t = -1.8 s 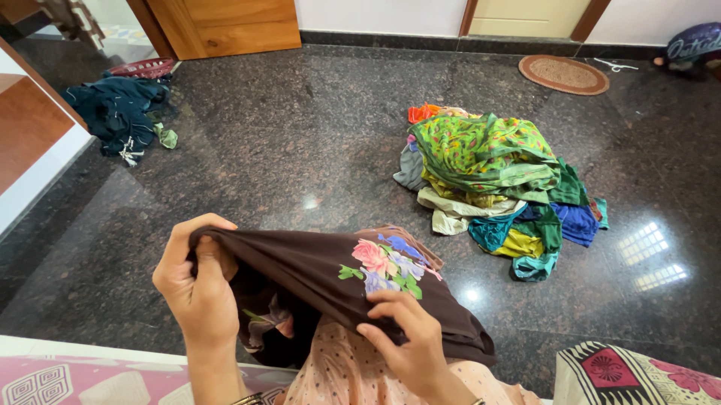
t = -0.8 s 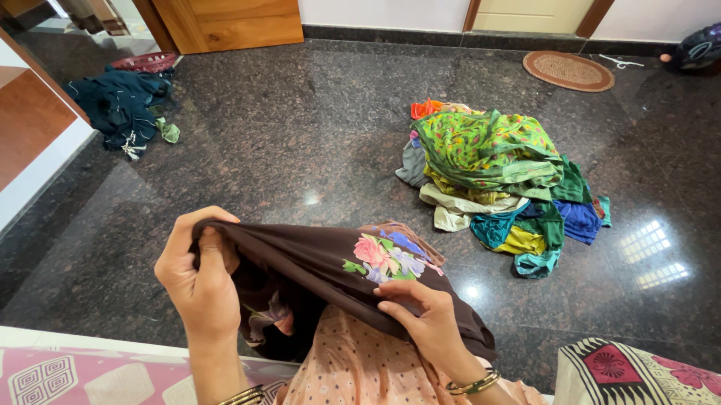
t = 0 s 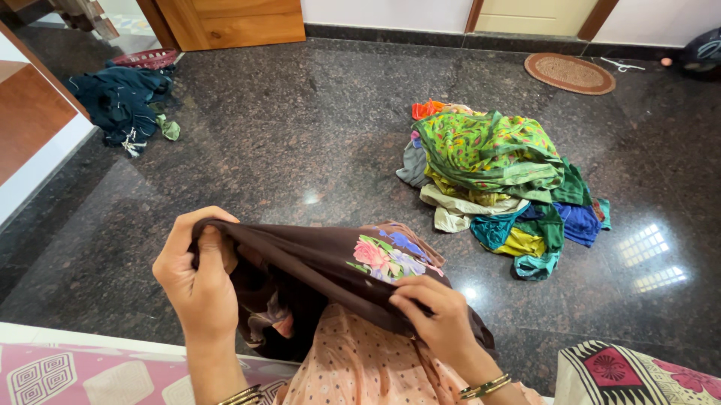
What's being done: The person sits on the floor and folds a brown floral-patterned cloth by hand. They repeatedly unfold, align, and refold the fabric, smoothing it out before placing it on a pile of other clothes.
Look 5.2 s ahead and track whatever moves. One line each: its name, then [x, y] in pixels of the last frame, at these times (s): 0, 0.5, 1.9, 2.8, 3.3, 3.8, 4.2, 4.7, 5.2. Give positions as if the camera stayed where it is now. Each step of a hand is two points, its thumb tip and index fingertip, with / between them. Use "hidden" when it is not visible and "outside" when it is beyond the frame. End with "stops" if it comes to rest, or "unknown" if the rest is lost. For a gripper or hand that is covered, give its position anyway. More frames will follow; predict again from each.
left hand: [215, 220]/[230, 219] [215, 223]/[228, 222] [213, 223]/[226, 223] [210, 224]/[222, 223] [208, 225]/[221, 225] [207, 226]/[220, 225] [207, 227]/[219, 225] [204, 225]/[216, 223] [202, 225]/[214, 223]
right hand: [399, 298]/[402, 291] [425, 270]/[430, 262] [373, 309]/[381, 298] [401, 301]/[405, 293] [389, 305]/[393, 291] [376, 307]/[382, 295] [398, 291]/[397, 284] [418, 280]/[424, 271] [374, 311]/[375, 295]

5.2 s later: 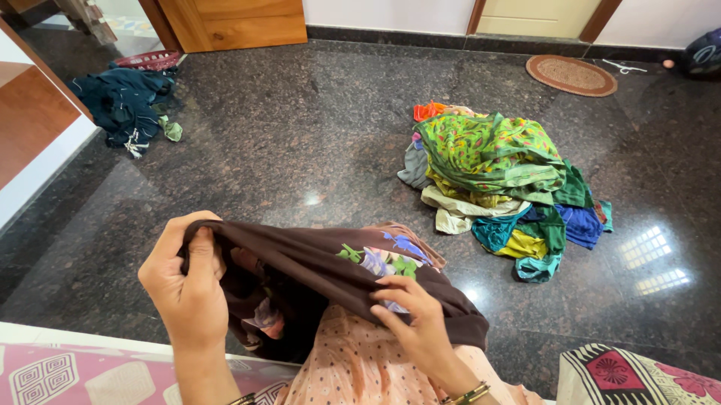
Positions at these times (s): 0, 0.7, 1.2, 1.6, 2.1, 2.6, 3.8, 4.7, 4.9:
dark brown floral cloth: [318, 273] [310, 272] [312, 264] [312, 256] [298, 282] [340, 278] [347, 270] [329, 272] [328, 272]
left hand: [207, 225]/[219, 222] [201, 227]/[213, 225] [203, 228]/[213, 223] [194, 229]/[204, 221] [390, 275]/[400, 252] [272, 218]/[288, 221] [280, 227]/[292, 227] [271, 238]/[283, 243] [275, 236]/[287, 243]
right hand: [376, 312]/[377, 296] [406, 300]/[408, 292] [432, 268]/[437, 263] [453, 246]/[447, 244] [390, 265]/[385, 262] [415, 332]/[417, 300] [408, 318]/[417, 298] [405, 274]/[412, 263] [392, 286]/[403, 270]

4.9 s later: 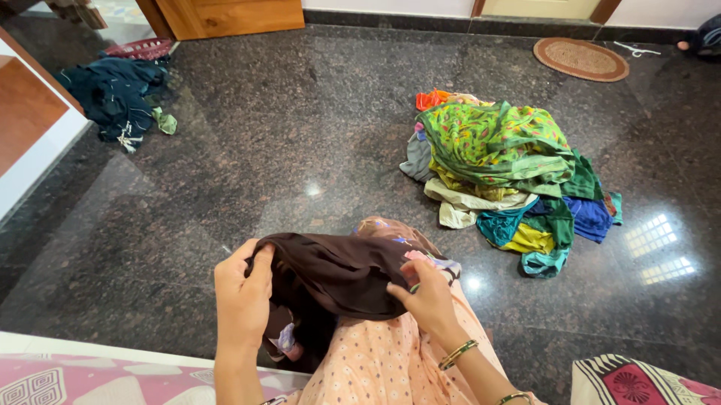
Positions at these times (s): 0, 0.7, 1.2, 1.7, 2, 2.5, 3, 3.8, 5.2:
dark brown floral cloth: [329, 279] [332, 277] [332, 274] [328, 272] [326, 272] [316, 257] [333, 254] [364, 265] [481, 126]
left hand: [271, 245]/[284, 252] [280, 245]/[291, 253] [280, 244]/[289, 257] [280, 243]/[289, 256] [278, 243]/[289, 252] [243, 240]/[252, 243] [239, 236]/[248, 237] [276, 252]/[282, 252] outside
right hand: [397, 290]/[408, 273] [415, 293]/[415, 291] [422, 294]/[409, 281] [411, 292]/[396, 279] [407, 291]/[386, 270] [465, 236]/[467, 231] [495, 231]/[500, 226] [555, 238]/[560, 229] outside

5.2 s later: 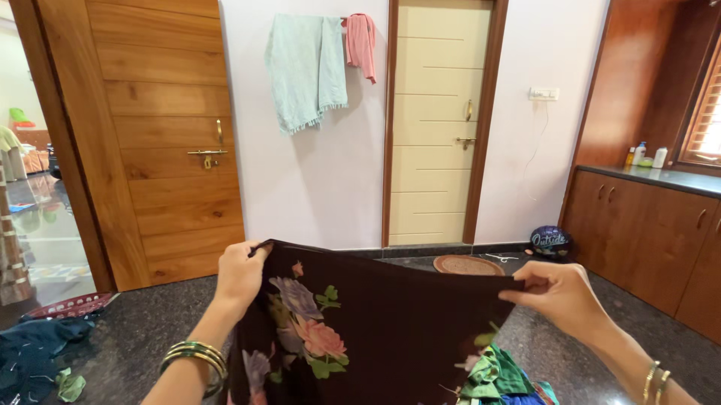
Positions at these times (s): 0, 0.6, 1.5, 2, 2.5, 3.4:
dark brown floral cloth: [366, 332] [385, 326] [361, 392] outside outside outside
left hand: [269, 244]/[269, 248] [290, 257]/[291, 259] [308, 303]/[318, 317] outside outside outside
right hand: [507, 295]/[510, 285] [532, 269]/[535, 264] [436, 390]/[446, 386] outside outside outside

